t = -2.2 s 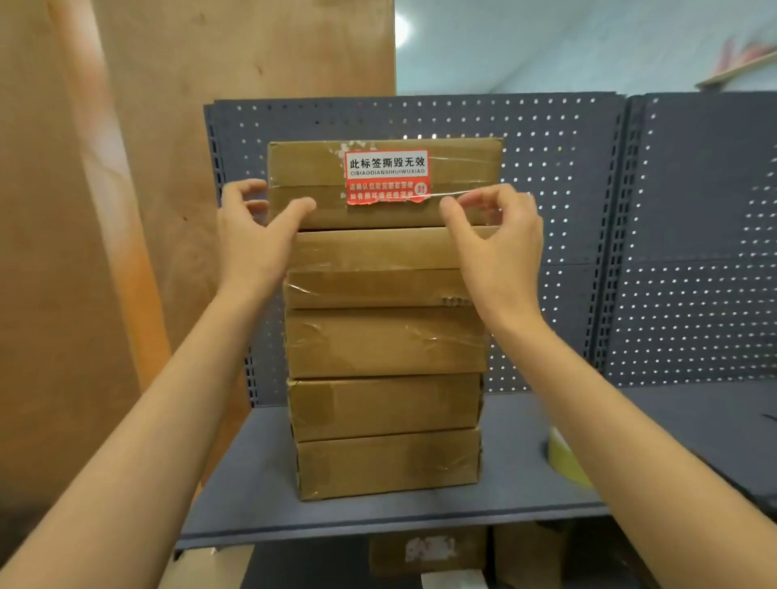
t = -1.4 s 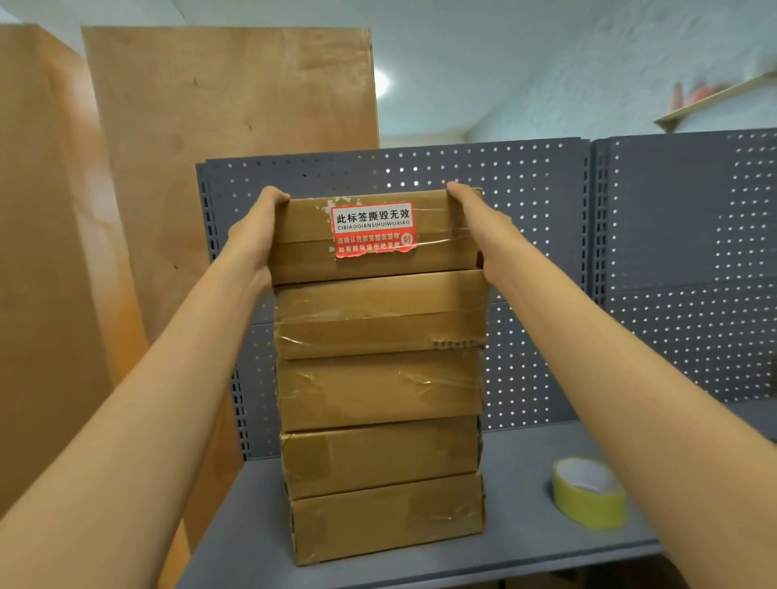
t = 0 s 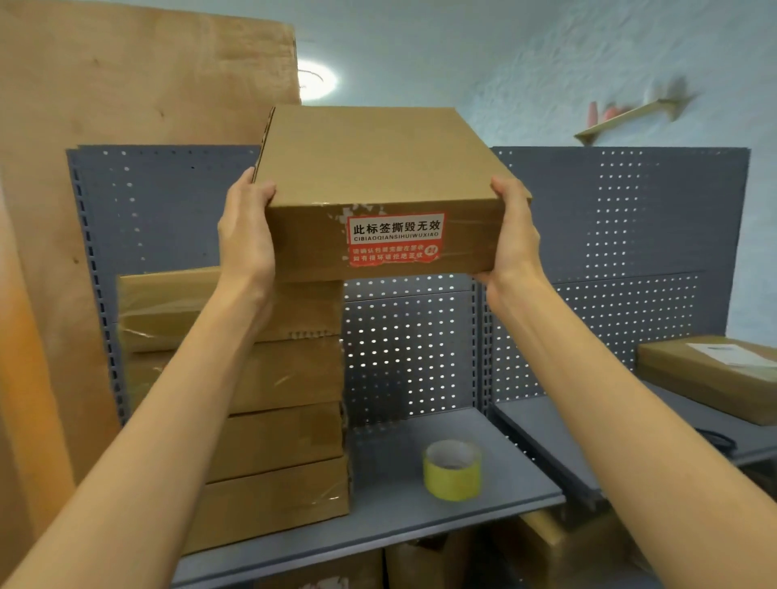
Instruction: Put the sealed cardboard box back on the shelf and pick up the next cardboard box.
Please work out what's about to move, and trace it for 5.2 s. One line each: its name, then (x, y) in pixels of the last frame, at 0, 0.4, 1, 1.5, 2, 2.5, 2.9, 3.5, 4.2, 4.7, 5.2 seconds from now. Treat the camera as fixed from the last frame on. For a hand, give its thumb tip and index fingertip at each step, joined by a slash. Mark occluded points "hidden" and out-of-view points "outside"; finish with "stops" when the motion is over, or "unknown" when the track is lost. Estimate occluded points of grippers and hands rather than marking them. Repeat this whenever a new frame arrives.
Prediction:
cardboard box with red sticker and shipping label: (384, 194) (535, 225) (574, 337) (579, 393) (595, 378) (602, 367) (577, 349) (583, 349) (574, 343) (578, 360) (600, 330)
left hand: (259, 175)/(258, 163) (442, 220)/(417, 211) (509, 339)/(489, 327) (523, 404)/(501, 394) (616, 413)/(564, 362) (604, 419)/(577, 362) (613, 377)/(540, 367) (599, 382)/(549, 390) (553, 389)/(530, 386) (515, 373)/(485, 382) (638, 387)/(566, 368)
right hand: (490, 181)/(476, 196) (625, 202)/(600, 216) (642, 327)/(626, 332) (634, 390)/(624, 392) (644, 369)/(637, 372) (680, 343)/(645, 350) (637, 374)/(611, 384) (632, 383)/(600, 385) (689, 355)/(645, 364) (675, 367)/(631, 372) (640, 370)/(610, 367)

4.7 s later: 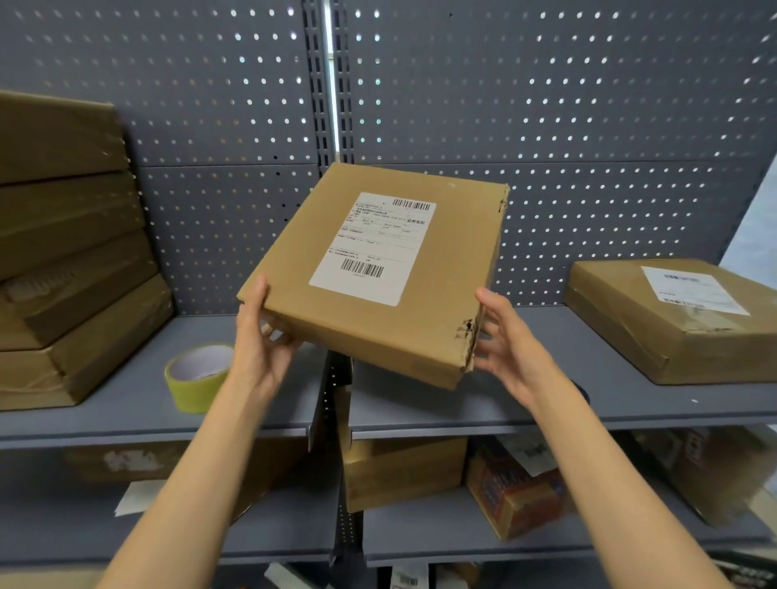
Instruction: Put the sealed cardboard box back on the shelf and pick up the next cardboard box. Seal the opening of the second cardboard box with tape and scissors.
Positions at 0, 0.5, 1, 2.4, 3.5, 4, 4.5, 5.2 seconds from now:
cardboard box with red sticker and shipping label: (379, 270) (411, 228) (395, 289) (394, 332) (408, 330) stops
left hand: (273, 277)/(270, 285) (385, 316)/(351, 278) (315, 313)/(326, 317) (313, 330)/(297, 322) (301, 367)/(284, 328) (302, 354)/(312, 357) (299, 348)/(302, 325) (303, 351)/(305, 324)
right hand: (472, 295)/(450, 295) (428, 292)/(441, 285) (488, 308)/(474, 300) (474, 328)/(477, 324) (306, 353)/(319, 313) (309, 353)/(320, 321) (317, 348)/(319, 320) (328, 346)/(323, 320)

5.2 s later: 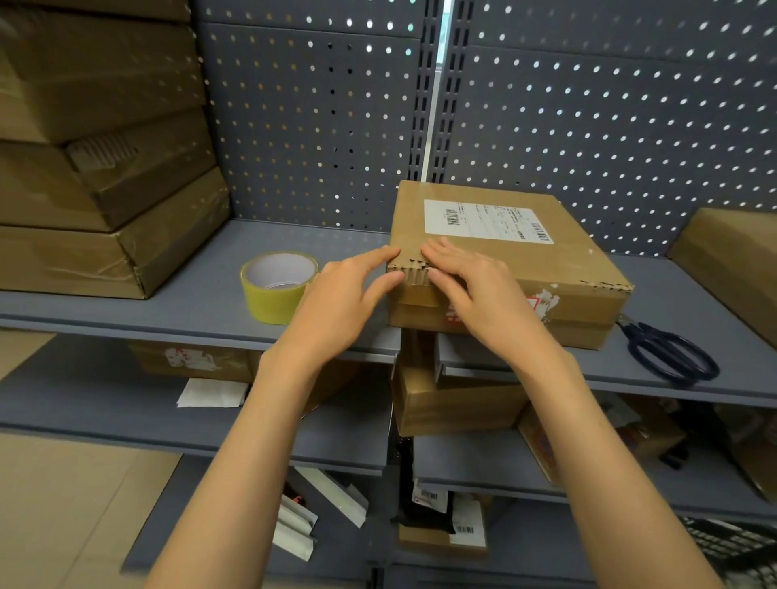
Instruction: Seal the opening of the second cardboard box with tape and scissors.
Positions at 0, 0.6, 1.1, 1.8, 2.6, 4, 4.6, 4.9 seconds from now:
yellowish roll of packing tape: (279, 287) (279, 287) (291, 268) (312, 235) (432, 271) (425, 337) (414, 371) (418, 367)
left hand: (399, 271)/(398, 241) (408, 264)/(413, 248) (328, 276)/(318, 253) (323, 229)/(305, 247) (456, 258)/(458, 261) (436, 315)/(447, 319) (422, 313)/(431, 334) (423, 307)/(436, 323)
right hand: (427, 270)/(420, 238) (431, 268)/(420, 246) (395, 254)/(393, 244) (374, 235)/(367, 224) (464, 224)/(446, 181) (438, 225)/(434, 231) (411, 219)/(405, 226) (405, 220)/(401, 226)

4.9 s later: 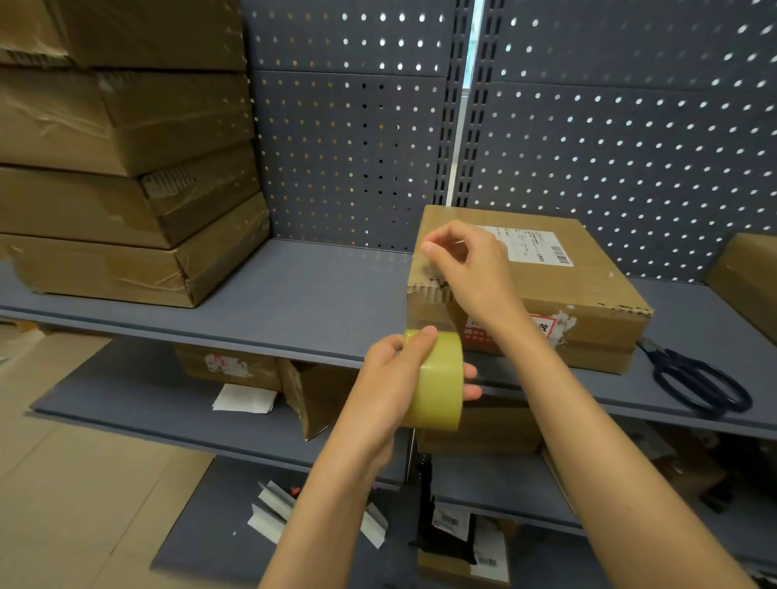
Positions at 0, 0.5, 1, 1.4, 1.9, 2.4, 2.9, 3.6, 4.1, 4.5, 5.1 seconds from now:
yellowish roll of packing tape: (432, 380) (427, 372) (430, 364) (431, 363) (432, 361) (426, 411) stops
left hand: (437, 323)/(451, 340) (432, 320)/(447, 335) (434, 308)/(449, 330) (434, 305)/(448, 329) (440, 317)/(446, 324) (434, 361)/(434, 373) (430, 359)/(410, 341) (423, 357)/(416, 338) (414, 341)/(420, 350) (414, 349)/(418, 350) (417, 349)/(422, 350)
right hand: (425, 242)/(421, 248) (423, 242)/(419, 247) (426, 241)/(422, 246) (426, 246)/(427, 245) (414, 264)/(405, 261) (416, 265)/(406, 249) (417, 263)/(407, 248) (420, 264)/(408, 248) (421, 263)/(407, 249) (421, 262)/(407, 245) (441, 242)/(440, 282)

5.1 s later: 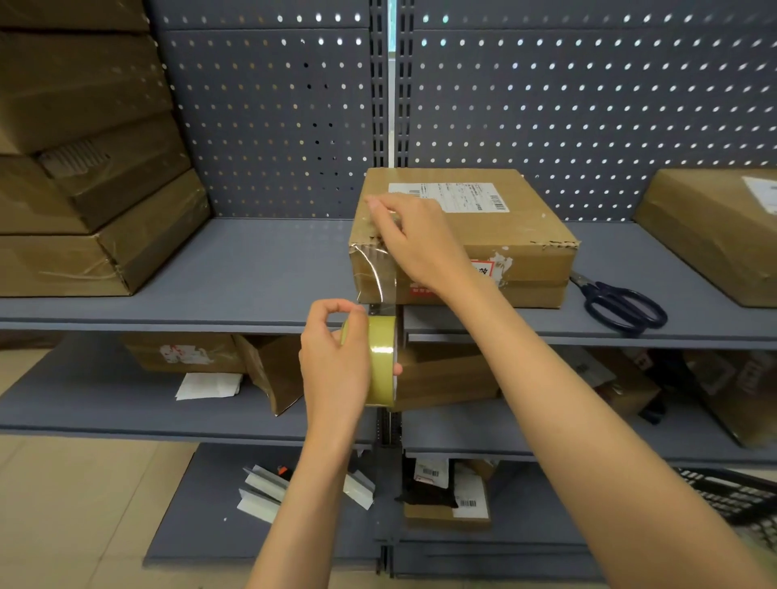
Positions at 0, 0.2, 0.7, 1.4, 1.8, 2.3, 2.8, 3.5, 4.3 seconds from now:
dark blue scissors: (614, 304) (614, 304) (614, 304) (600, 290) (520, 221) (500, 299) (457, 311) (451, 306) (448, 307)
left hand: (359, 305)/(363, 305) (364, 303)/(366, 304) (373, 300)/(372, 303) (370, 289)/(378, 296) (368, 295)/(372, 301) (365, 295)/(370, 298) (365, 293)/(371, 296) (363, 296)/(371, 298) (364, 303)/(372, 305)
right hand: (373, 197)/(376, 237) (415, 202)/(411, 229) (615, 240)/(606, 238) (602, 290)/(625, 294) (497, 253)/(526, 227) (473, 328)/(508, 297) (433, 332)/(463, 310) (433, 333)/(464, 312) (431, 332)/(459, 306)

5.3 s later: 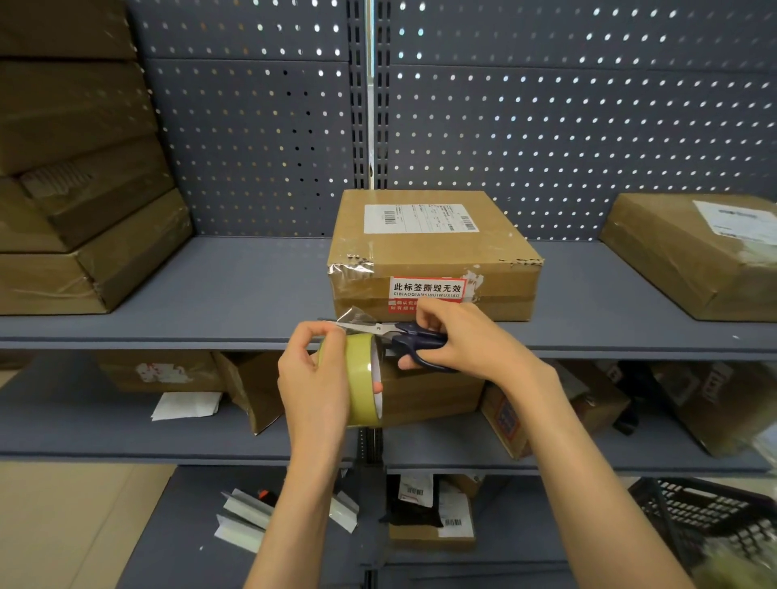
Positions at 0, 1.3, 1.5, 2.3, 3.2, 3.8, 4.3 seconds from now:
yellowish roll of packing tape: (357, 380) (436, 368) (439, 367) (405, 373) (391, 354) (371, 353) (379, 356)
dark blue scissors: (412, 339) (560, 310) (558, 310) (568, 317) stops
left hand: (335, 323)/(347, 329) (422, 312)/(430, 314) (424, 311)/(433, 313) (392, 312)/(401, 320) (400, 337)/(377, 310) (382, 318)/(397, 323) (386, 321)/(407, 328)
right hand: (395, 366)/(424, 333) (560, 312)/(572, 312) (559, 305)/(570, 310) (400, 294)/(391, 294) (399, 284)/(388, 290) (378, 254)/(368, 263) (375, 243)/(367, 253)

